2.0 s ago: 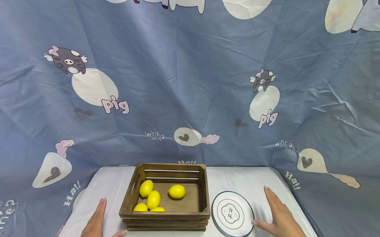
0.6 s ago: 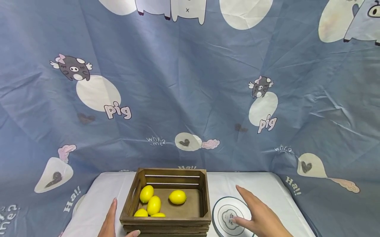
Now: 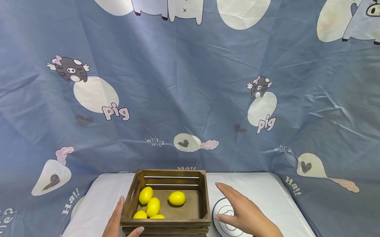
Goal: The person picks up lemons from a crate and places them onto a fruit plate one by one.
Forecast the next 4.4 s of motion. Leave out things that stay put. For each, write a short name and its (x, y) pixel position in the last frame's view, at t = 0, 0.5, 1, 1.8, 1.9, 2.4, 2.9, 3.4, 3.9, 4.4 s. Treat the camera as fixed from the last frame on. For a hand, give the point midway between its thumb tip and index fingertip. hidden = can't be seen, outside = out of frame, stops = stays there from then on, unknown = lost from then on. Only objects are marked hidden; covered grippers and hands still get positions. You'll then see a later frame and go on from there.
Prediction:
left hand: (129, 209) (136, 214) (135, 216) (126, 212) stops
right hand: (212, 199) (195, 197) (185, 192) (174, 182) (173, 182) (166, 185) (169, 191) (173, 195) (172, 197) (171, 202)

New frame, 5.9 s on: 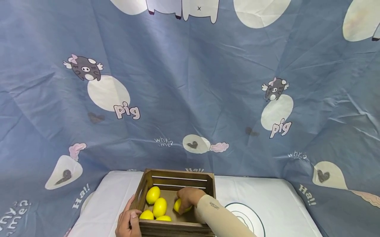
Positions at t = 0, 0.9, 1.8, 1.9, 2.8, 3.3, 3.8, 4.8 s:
yellow lemon: (182, 205) (181, 198) (174, 191) (173, 191) (175, 191) (179, 192) (186, 200) (195, 217)
right hand: (176, 208) (176, 200) (169, 194) (168, 194) (170, 193) (174, 195) (181, 201) (188, 218)

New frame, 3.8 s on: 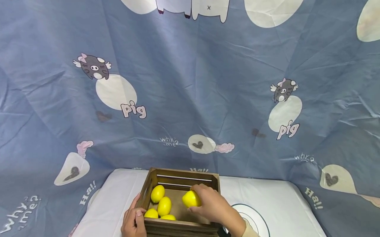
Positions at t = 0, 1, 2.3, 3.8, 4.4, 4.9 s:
yellow lemon: (191, 199) (201, 217) (210, 223) (237, 225) (247, 235) (248, 235)
right hand: (186, 201) (193, 218) (201, 221) (227, 222) (238, 234) unknown

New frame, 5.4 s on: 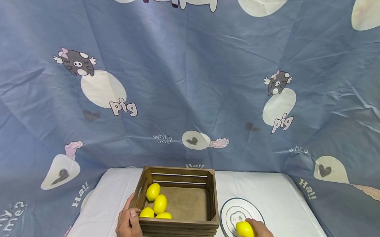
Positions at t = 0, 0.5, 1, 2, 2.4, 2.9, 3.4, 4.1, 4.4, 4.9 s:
yellow lemon: (245, 230) (243, 224) (243, 221) (241, 221) (244, 222) (245, 220) stops
right hand: (237, 231) (238, 222) (238, 221) (235, 219) (238, 219) (240, 218) (241, 218) (243, 212) (244, 208) (240, 197)

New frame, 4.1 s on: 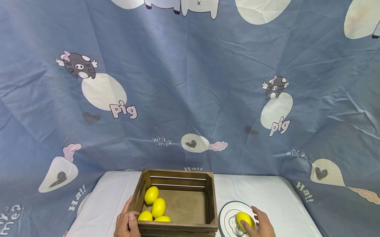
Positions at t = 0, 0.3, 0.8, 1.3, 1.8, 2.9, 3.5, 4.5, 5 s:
right hand: (241, 215) (243, 211) (239, 199) (223, 195) (204, 202) (173, 205) (160, 202) (152, 213) (150, 217)

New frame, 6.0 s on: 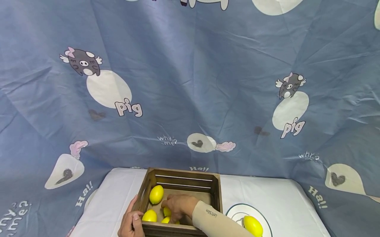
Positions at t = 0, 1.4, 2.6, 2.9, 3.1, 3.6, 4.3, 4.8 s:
yellow lemon: (169, 210) (175, 210) (169, 207) (168, 206) (168, 204) (164, 195) (172, 175) (177, 172)
right hand: (163, 217) (168, 214) (163, 211) (162, 210) (161, 208) (155, 199) (163, 177) (167, 173)

